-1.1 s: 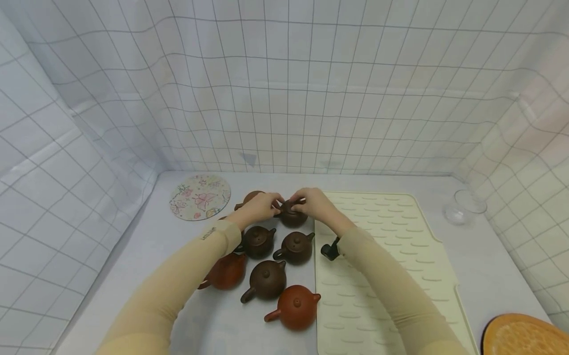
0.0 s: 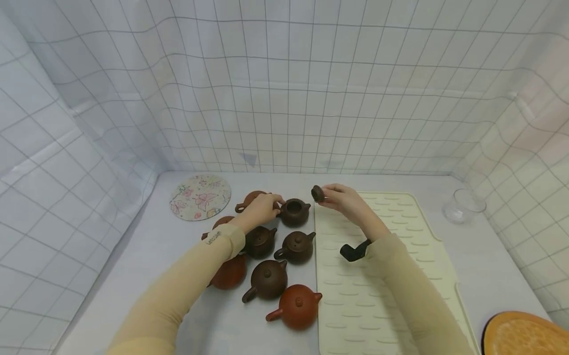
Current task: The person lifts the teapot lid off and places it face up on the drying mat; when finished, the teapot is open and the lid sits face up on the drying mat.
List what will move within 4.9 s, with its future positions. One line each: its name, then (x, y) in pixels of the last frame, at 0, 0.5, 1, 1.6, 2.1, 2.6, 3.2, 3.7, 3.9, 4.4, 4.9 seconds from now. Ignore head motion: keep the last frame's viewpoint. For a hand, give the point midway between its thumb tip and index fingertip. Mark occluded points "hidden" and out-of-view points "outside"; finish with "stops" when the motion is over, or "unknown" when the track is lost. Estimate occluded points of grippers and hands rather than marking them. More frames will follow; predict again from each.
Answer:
small dark brown teapot lid: (317, 194) (343, 200) (350, 211) stops
left hand: (273, 208) (273, 207) (273, 207) (273, 207) (273, 207) (272, 215) (275, 244) stops
right hand: (311, 192) (337, 193) (343, 202) (343, 200) (345, 197) (316, 206) (282, 234) (282, 240) (284, 240) (286, 240) (292, 231)

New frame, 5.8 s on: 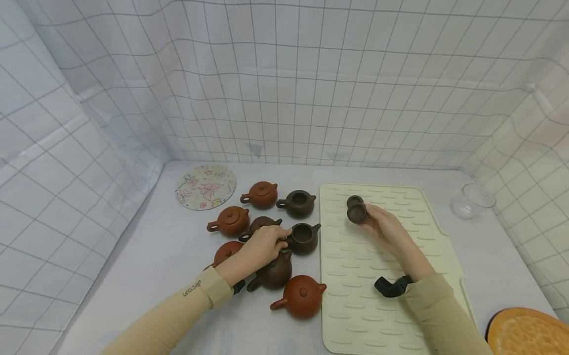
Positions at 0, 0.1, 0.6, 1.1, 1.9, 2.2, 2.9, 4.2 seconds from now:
medium dark brown teapot lid: (357, 214) (358, 217) (360, 227) stops
left hand: (282, 236) (282, 236) (282, 236) (281, 236) (263, 254) (254, 268) (252, 273) (251, 272)
right hand: (352, 204) (356, 206) (354, 215) (356, 215) (314, 219) (280, 241) (262, 263) (270, 249)

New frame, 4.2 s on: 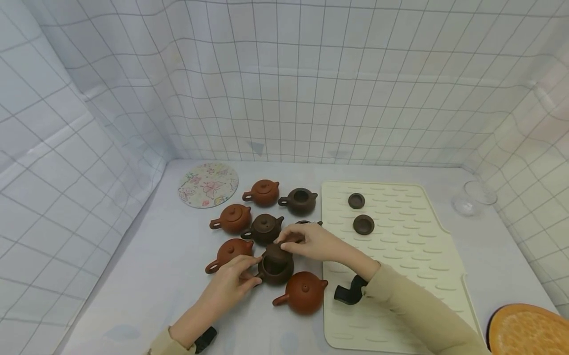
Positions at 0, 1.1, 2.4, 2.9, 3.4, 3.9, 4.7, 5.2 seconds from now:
large dark brown teapot lid: (277, 254) (347, 230) (371, 250) stops
red clay teapot lid: (305, 288) (305, 288) (305, 288) (305, 288) (305, 288) (305, 286) (305, 286) (312, 270)
left hand: (253, 269) (254, 269) (254, 269) (257, 267) (280, 292) stops
right hand: (272, 246) (341, 224) (362, 239) (360, 230) (325, 251) (296, 286) (294, 289) (306, 263)

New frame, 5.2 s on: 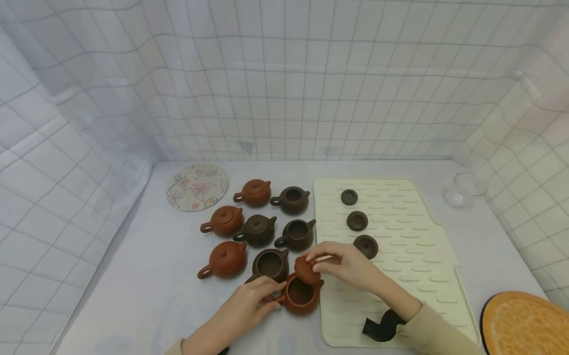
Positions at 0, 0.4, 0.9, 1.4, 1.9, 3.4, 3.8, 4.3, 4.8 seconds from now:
red clay teapot lid: (307, 270) (353, 214) (383, 192) (376, 196) stops
left hand: (275, 296) (275, 295) (276, 296) (276, 296) (277, 295) (236, 225) stops
right hand: (300, 264) (349, 208) (381, 184) (372, 187) (371, 188) (249, 218) (244, 223) (244, 224) (250, 211)

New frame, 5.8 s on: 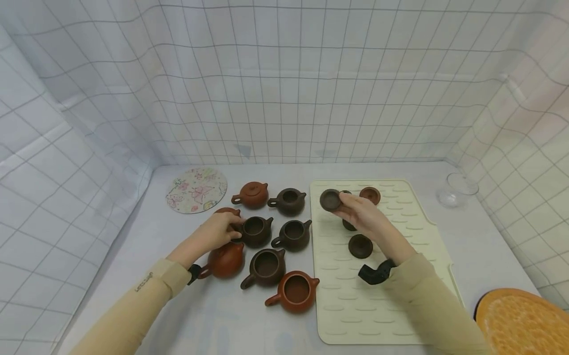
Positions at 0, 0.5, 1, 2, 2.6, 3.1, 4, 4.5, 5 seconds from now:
dark brown teapot lid: (331, 200) (374, 206) (380, 222) stops
red clay teapot lid: (223, 254) (223, 254) (223, 254) (223, 254) (223, 254) (223, 254) (222, 253) (222, 253) (233, 246)
left hand: (234, 228) (234, 228) (234, 228) (234, 228) (228, 223) (204, 244) (202, 260) stops
right hand: (326, 195) (371, 198) (373, 214) (372, 213) (353, 203) (271, 220) (209, 252) (210, 253) (227, 238)

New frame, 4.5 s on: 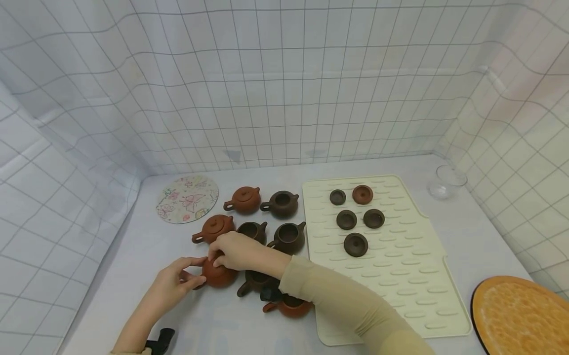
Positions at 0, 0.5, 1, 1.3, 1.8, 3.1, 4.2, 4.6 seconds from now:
red clay teapot lid: (217, 261) (227, 254) (292, 232) (340, 222) (385, 226) (391, 243) stops
left hand: (197, 271) (197, 270) (198, 269) (198, 270) (198, 270) (198, 269) (194, 226) (198, 228)
right hand: (204, 263) (220, 246) (286, 225) (331, 215) (378, 217) (383, 230) (264, 211) (216, 216)

